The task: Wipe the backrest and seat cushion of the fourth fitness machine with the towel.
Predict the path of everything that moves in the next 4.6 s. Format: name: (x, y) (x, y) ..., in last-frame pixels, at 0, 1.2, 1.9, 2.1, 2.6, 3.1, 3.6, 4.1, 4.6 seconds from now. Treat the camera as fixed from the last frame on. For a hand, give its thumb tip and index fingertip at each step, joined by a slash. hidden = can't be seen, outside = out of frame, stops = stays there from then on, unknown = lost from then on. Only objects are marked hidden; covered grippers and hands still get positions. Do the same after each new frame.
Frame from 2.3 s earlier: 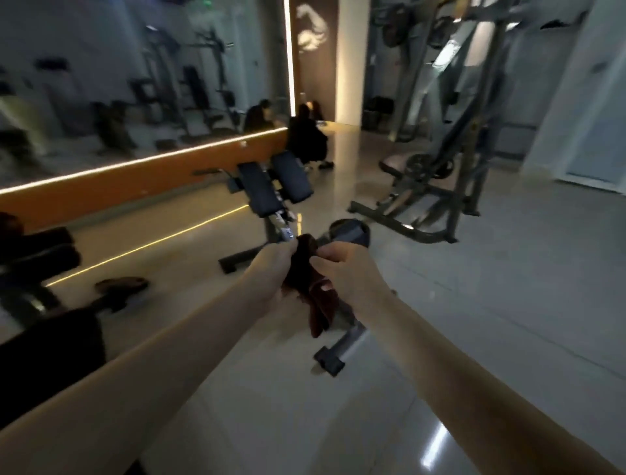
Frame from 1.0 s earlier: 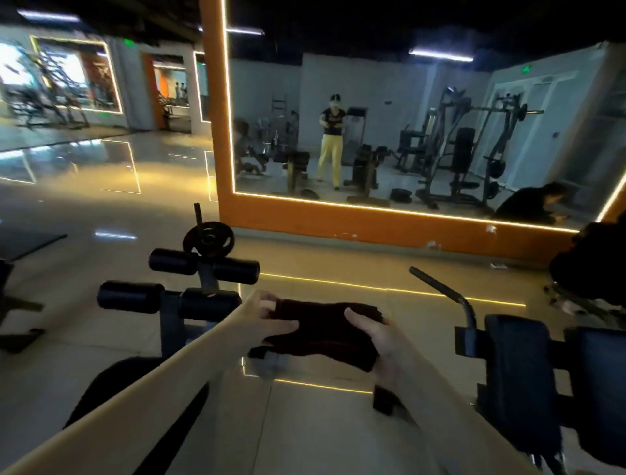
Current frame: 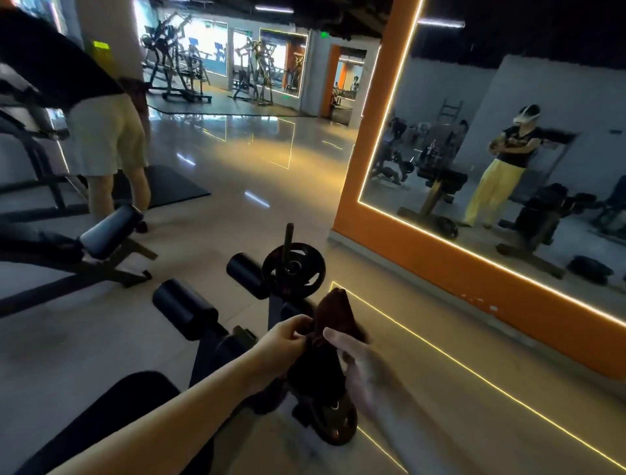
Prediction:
dark reddish-brown towel: (325, 348) (238, 371) (244, 371) (237, 359) (248, 370) (242, 355) (234, 345) (252, 363) (242, 352)
left hand: (319, 340)/(326, 331) (257, 389)/(221, 352) (262, 389)/(216, 358) (265, 390)/(215, 359) (266, 392)/(218, 356) (268, 392)/(222, 350) (268, 395)/(223, 347) (267, 386)/(223, 348) (267, 390)/(222, 347)
right hand: (317, 335)/(323, 323) (246, 380)/(236, 360) (247, 377)/(242, 356) (232, 356)/(225, 340) (253, 374)/(245, 354) (246, 354)/(240, 336) (231, 346)/(226, 327) (251, 372)/(249, 342) (240, 355)/(238, 332)

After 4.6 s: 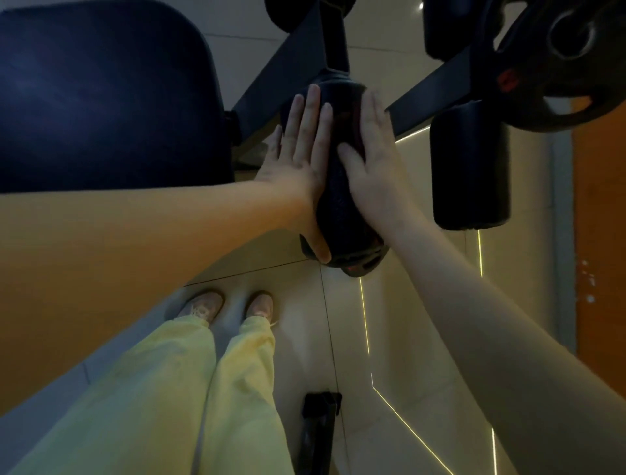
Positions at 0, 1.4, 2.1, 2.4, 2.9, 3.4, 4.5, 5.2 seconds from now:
dark reddish-brown towel: (350, 142) (337, 174) (341, 189) (328, 128) (352, 141) (333, 164) (341, 174) (341, 190)
left hand: (343, 241)/(324, 98) (351, 259)/(317, 117) (355, 257)/(318, 120) (356, 262)/(314, 119) (357, 267)/(325, 120) (338, 250)/(320, 111) (355, 239)/(341, 92) (347, 239)/(345, 99)
right hand: (345, 147)/(373, 94) (340, 176)/(358, 129) (339, 202)/(351, 152) (326, 121)/(336, 71) (325, 139)/(386, 74) (324, 108)/(339, 51) (341, 113)/(350, 67) (351, 120)/(368, 86)

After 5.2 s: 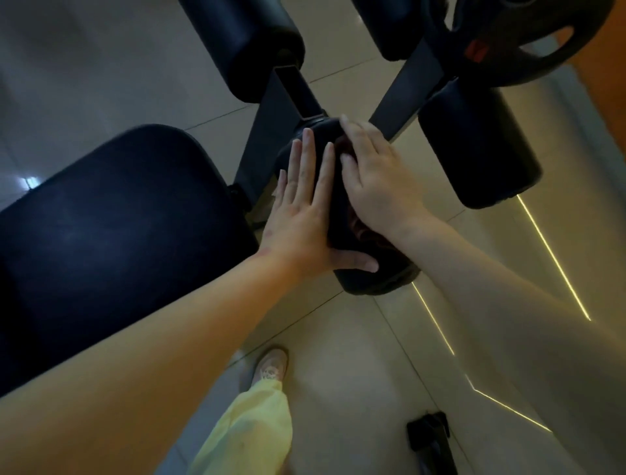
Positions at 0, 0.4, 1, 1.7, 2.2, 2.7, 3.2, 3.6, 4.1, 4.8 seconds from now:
dark reddish-brown towel: (356, 217) (368, 311) (226, 439) (203, 325) (189, 339) (226, 309) (230, 311) (240, 290) (240, 303) (243, 289)
left hand: (382, 263)/(327, 138) (349, 301)/(340, 203) (168, 358)/(195, 315) (175, 317)/(199, 294) (178, 320)/(200, 297) (174, 326)/(199, 302) (204, 303)/(221, 281) (210, 309)/(236, 276) (211, 309)/(237, 276) (215, 301)/(237, 274)
right hand: (340, 152)/(342, 116) (374, 267)/(367, 219) (241, 424)/(252, 408) (192, 327)/(227, 319) (173, 340)/(213, 337) (213, 310)/(249, 309) (215, 313)/(245, 300) (253, 277)/(253, 269) (250, 297)/(253, 286) (256, 284)/(254, 273)

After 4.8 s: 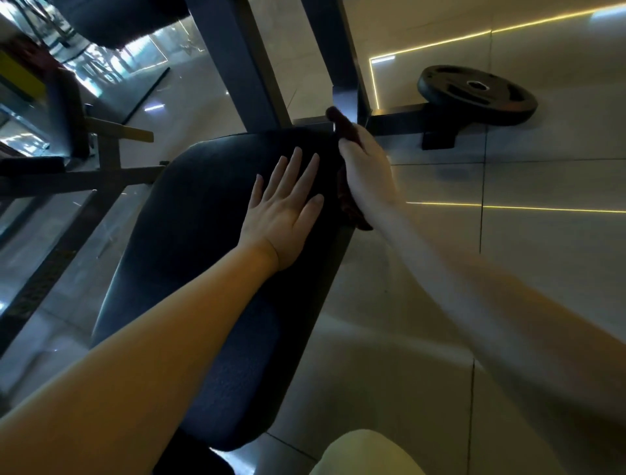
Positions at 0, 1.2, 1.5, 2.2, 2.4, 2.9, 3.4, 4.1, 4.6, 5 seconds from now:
dark reddish-brown towel: (343, 176) (312, 322) (321, 271) (297, 307) (306, 280) (404, 198) hidden hidden hidden hidden
left hand: (319, 194)/(314, 152) (304, 237)/(306, 191) (306, 242)/(307, 196) (304, 239)/(305, 195) (303, 239)/(305, 195) (316, 215)/(325, 185) unknown
right hand: (343, 140)/(332, 142) (288, 336)/(327, 291) (309, 284)/(344, 247) (276, 329)/(327, 280) (294, 293)/(336, 246) (386, 156)/(401, 118) unknown

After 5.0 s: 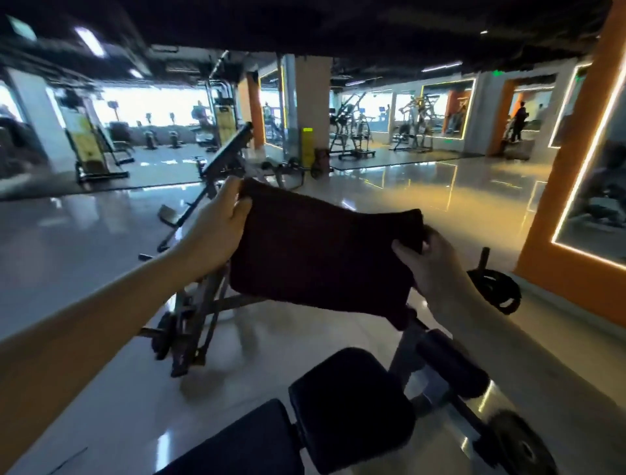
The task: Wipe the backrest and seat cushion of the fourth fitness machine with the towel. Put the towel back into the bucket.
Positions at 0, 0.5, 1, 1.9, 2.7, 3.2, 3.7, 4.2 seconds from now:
dark reddish-brown towel: (323, 255) outside outside outside outside outside outside outside
left hand: (248, 195)/(252, 191) outside unknown
right hand: (389, 240)/(392, 228) (88, 276)/(91, 288) outside outside outside outside outside outside

